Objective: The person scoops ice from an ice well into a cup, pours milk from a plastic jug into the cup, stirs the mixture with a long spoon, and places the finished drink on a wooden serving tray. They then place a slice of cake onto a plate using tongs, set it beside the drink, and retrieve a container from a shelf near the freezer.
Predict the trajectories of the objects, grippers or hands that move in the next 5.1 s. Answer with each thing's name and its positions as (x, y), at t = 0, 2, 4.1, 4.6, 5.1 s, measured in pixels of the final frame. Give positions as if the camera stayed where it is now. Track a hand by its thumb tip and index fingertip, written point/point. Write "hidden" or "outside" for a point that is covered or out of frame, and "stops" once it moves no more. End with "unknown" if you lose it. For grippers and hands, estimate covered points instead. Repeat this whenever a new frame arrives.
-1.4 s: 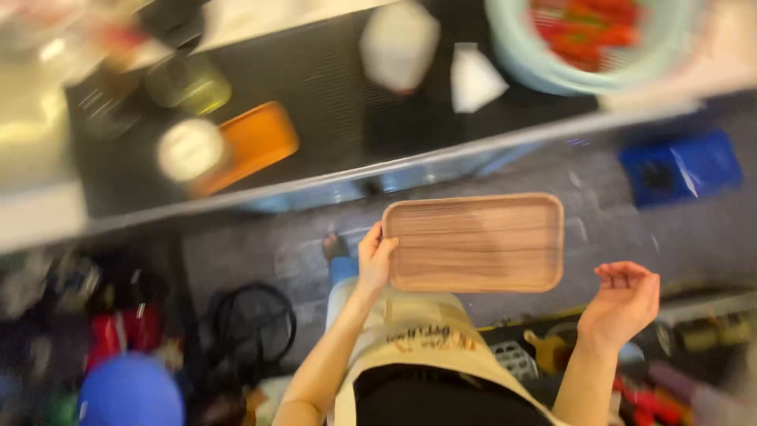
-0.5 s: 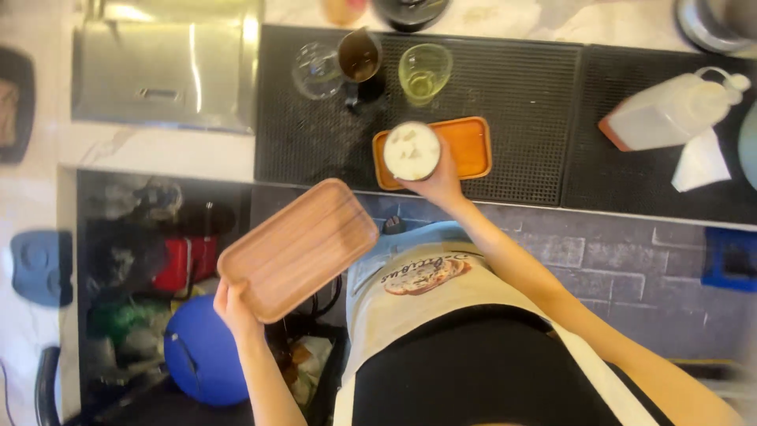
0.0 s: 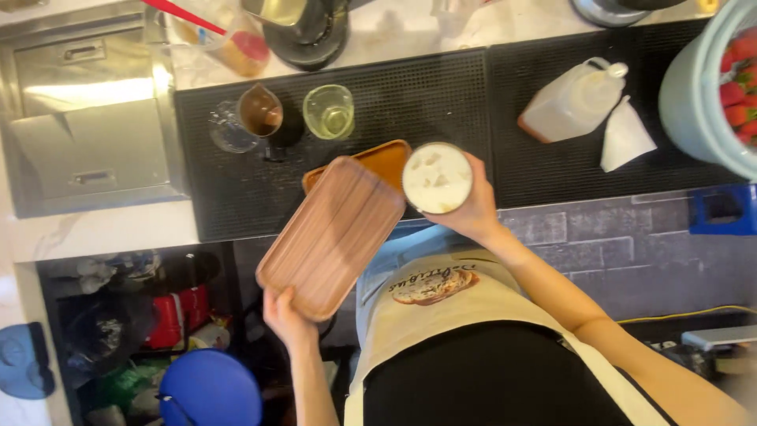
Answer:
light brown wooden serving tray: (331, 237) (472, 137) stops
glass of iced milky drink: (436, 179) (484, 97) stops
metal fork: hidden hidden (296, 55) (404, 77) (426, 115)
left hand: (292, 289)/(286, 278) outside (263, 42)/(268, 21) outside outside
right hand: (421, 209)/(458, 152) (445, 157)/(488, 146) (310, 94)/(310, 76) (391, 111)/(386, 101) (418, 139)/(412, 132)

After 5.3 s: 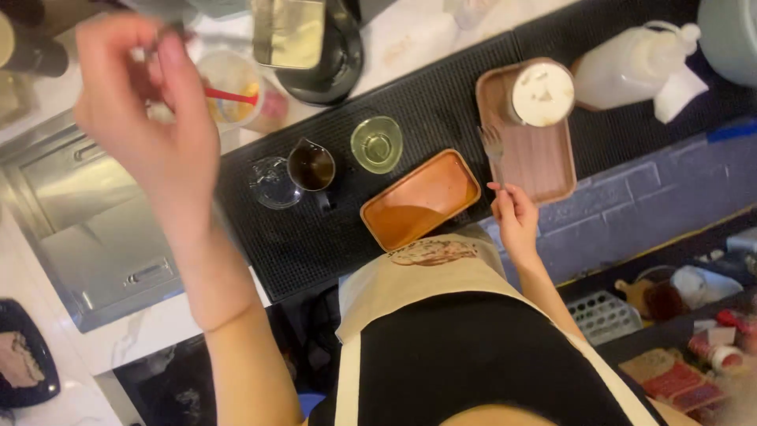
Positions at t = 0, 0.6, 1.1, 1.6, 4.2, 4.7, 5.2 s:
metal spoon: (189, 35) (477, 121) (494, 156) (505, 173) hidden hidden hidden
left hand: (187, 45)/(178, 55) (476, 119)/(469, 132) (482, 128)/(477, 141) (491, 138)/(503, 141) outside outside outside
right hand: (504, 191)/(495, 184) (508, 175)/(502, 173) (502, 187)/(507, 169) (518, 166)/(510, 158) outside unknown

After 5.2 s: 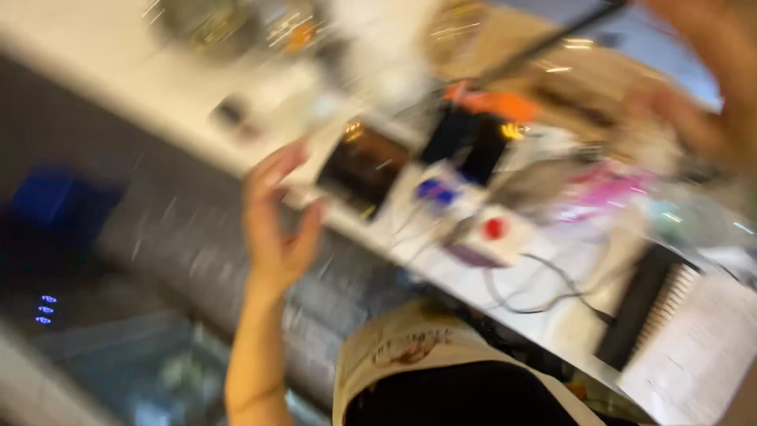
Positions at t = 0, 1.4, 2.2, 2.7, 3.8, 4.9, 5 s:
black drinking straw: (550, 41) outside hidden hidden hidden hidden hidden
left hand: (318, 203)/(289, 169) outside outside outside outside (42, 131)/(62, 133) (58, 126)/(80, 131)
right hand: (554, 146)/(537, 65) outside outside outside outside outside (21, 143)/(43, 152)

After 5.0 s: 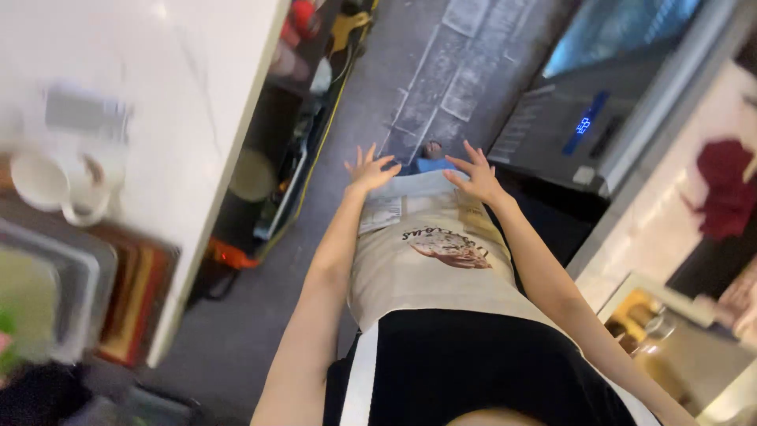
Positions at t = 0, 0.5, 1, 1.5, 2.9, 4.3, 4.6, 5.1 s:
cream plate with dark rim: (251, 174) (251, 174) (241, 161) (326, 187) outside outside outside (402, 18)
left hand: (405, 177)/(399, 170) (380, 226)/(382, 229) (330, 235)/(328, 239) (343, 230)/(333, 231) unknown
right hand: (447, 177)/(449, 163) (412, 167)/(402, 163) (264, 150)/(256, 136) (352, 163)/(345, 148) outside outside outside (359, 11)/(351, 25)

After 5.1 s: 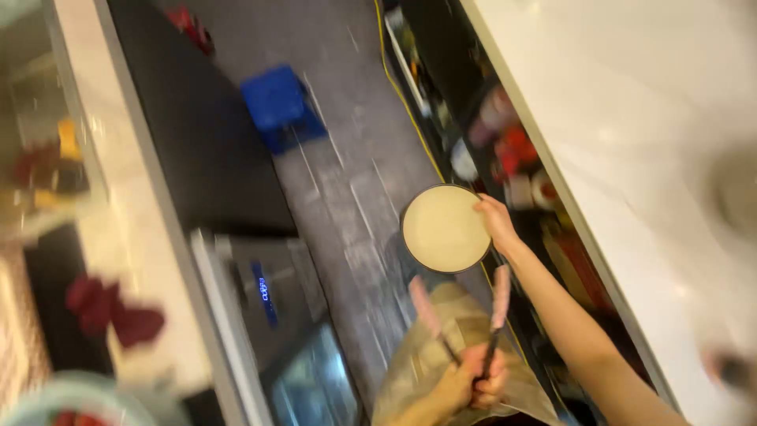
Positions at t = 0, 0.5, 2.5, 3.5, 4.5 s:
cream plate with dark rim: (446, 228) (437, 37) (382, 82) (415, 44) (405, 21)
pink-tipped metal tongs: (466, 331) (296, 175) hidden outside (368, 2)
left hand: (482, 350)/(492, 372) (294, 177)/(314, 178) unknown
right hand: (477, 201)/(474, 191) (455, 11)/outside (392, 73)/(406, 63) (433, 28)/(457, 12) (438, 0)/(435, 6)

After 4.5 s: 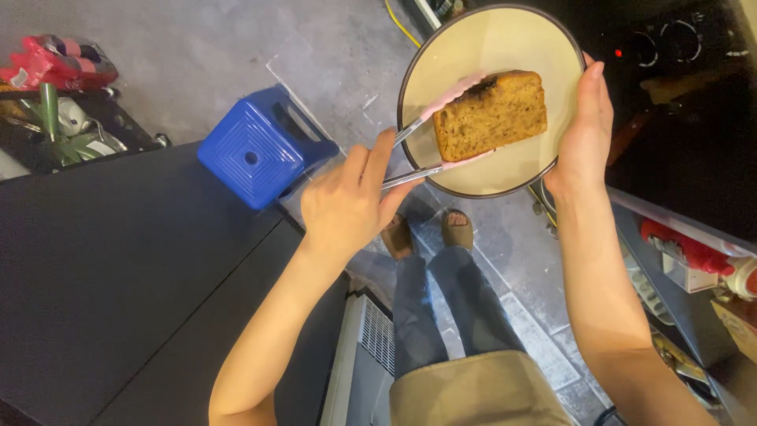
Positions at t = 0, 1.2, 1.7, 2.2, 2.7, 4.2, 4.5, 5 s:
cream plate with dark rim: (493, 102) (494, 109) (499, 118) (494, 240) outside outside outside outside
pink-tipped metal tongs: (426, 144) (405, 172) (372, 170) (355, 156) outside hidden outside hidden
slice of brown cake: (490, 116) (493, 125) (497, 138) (493, 253) outside outside outside outside
left hand: (419, 182)/(389, 129) (395, 216)/(380, 160) (332, 196)/(403, 194) (367, 181)/(385, 167) outside unknown
right hand: (600, 67)/(567, 47) (605, 69)/(566, 55) (610, 73)/(569, 54) (597, 196)/(558, 200) outside outside outside outside

